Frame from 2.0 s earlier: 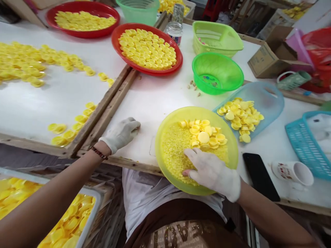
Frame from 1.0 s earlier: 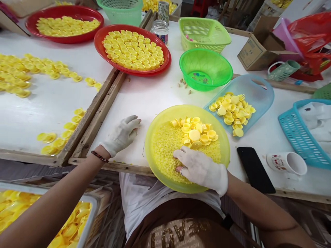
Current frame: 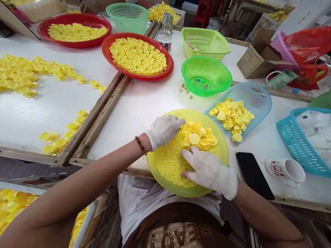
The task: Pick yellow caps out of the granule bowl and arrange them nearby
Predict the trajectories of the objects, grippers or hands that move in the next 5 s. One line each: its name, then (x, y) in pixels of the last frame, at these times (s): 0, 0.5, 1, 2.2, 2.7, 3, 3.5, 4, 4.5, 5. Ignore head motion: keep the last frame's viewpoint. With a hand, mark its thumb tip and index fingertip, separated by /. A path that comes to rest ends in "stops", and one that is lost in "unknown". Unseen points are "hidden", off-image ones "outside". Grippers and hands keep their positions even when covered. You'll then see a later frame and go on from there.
yellow plastic cap: hidden (168, 145) (174, 147) (154, 145) hidden hidden hidden hidden hidden hidden
yellow plastic cap: hidden hidden hidden hidden hidden hidden (187, 140) (175, 147) (181, 146) (176, 149)
left hand: (183, 128)/(181, 127) (167, 151)/(168, 143) (172, 153)/(172, 144) (151, 150)/(153, 138) unknown
right hand: (183, 171)/(183, 158) (178, 166)/(175, 163) (184, 149)/(176, 146) (192, 159)/(186, 157) (191, 163)/(185, 159) (172, 175)/(177, 159) (187, 164)/(186, 164) (181, 149)/(178, 149) (193, 160)/(191, 158) (186, 154)/(182, 155)

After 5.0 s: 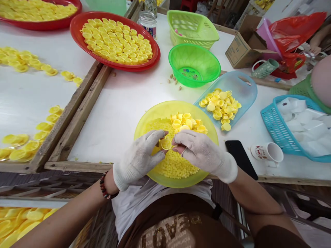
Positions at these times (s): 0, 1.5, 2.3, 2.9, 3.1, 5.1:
yellow plastic cap: hidden hidden (155, 141) (162, 144) (165, 141) (21, 121)
left hand: (163, 149)/(166, 135) (152, 143)/(155, 135) (156, 145)/(164, 137) (154, 149)/(162, 142) (160, 146)/(164, 139) (36, 120)/(29, 123)

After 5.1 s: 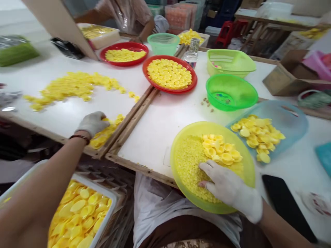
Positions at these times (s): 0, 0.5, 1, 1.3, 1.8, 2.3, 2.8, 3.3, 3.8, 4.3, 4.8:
yellow plastic cap: hidden hidden hidden (210, 140) (195, 157) (198, 158) (190, 154) hidden hidden hidden hidden
left hand: (113, 121)/(108, 122) (143, 119)/(141, 114) (209, 142)/(206, 141) (211, 143)/(208, 141) (193, 161)/(194, 156) (198, 163)/(198, 156) (189, 159)/(189, 147) unknown
right hand: (204, 179)/(199, 171) (211, 141)/(209, 143) (209, 182)/(217, 172) (199, 177)/(198, 170) (205, 162)/(198, 159) (209, 167)/(209, 167) (215, 173)/(210, 173) (212, 169)/(207, 167) (214, 148)/(205, 144) (208, 175)/(209, 170) (207, 166)/(202, 164)

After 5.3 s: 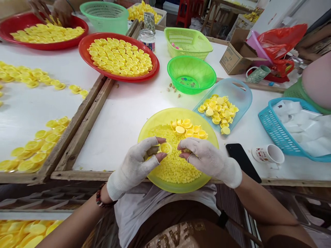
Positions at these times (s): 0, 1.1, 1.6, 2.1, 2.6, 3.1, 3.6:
yellow plastic cap: (165, 148) (136, 133) hidden hidden hidden hidden hidden
yellow plastic cap: hidden hidden hidden (174, 126) (162, 145) (163, 148) (164, 149)
left hand: (164, 154)/(165, 143) (138, 137)/(138, 126) unknown
right hand: (182, 153)/(178, 153) (185, 160)/(180, 163) (183, 160)/(182, 158) (167, 131)/(166, 123) (178, 165)/(179, 155) (174, 155)/(171, 154) (180, 163)/(177, 160)

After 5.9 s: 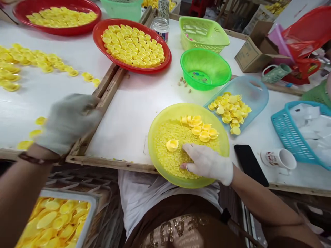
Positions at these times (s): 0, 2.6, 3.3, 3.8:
left hand: (120, 111)/(121, 106) (30, 127)/(21, 126) (173, 147)/(175, 137) (173, 150)/(174, 145)

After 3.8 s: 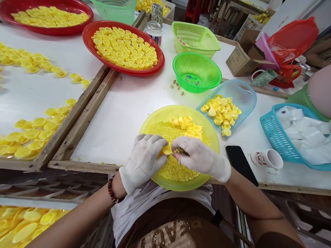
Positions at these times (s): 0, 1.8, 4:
left hand: (164, 153)/(165, 147) (41, 112)/(40, 116) unknown
right hand: (176, 154)/(172, 155) (173, 168)/(175, 161) (175, 160)/(179, 152)

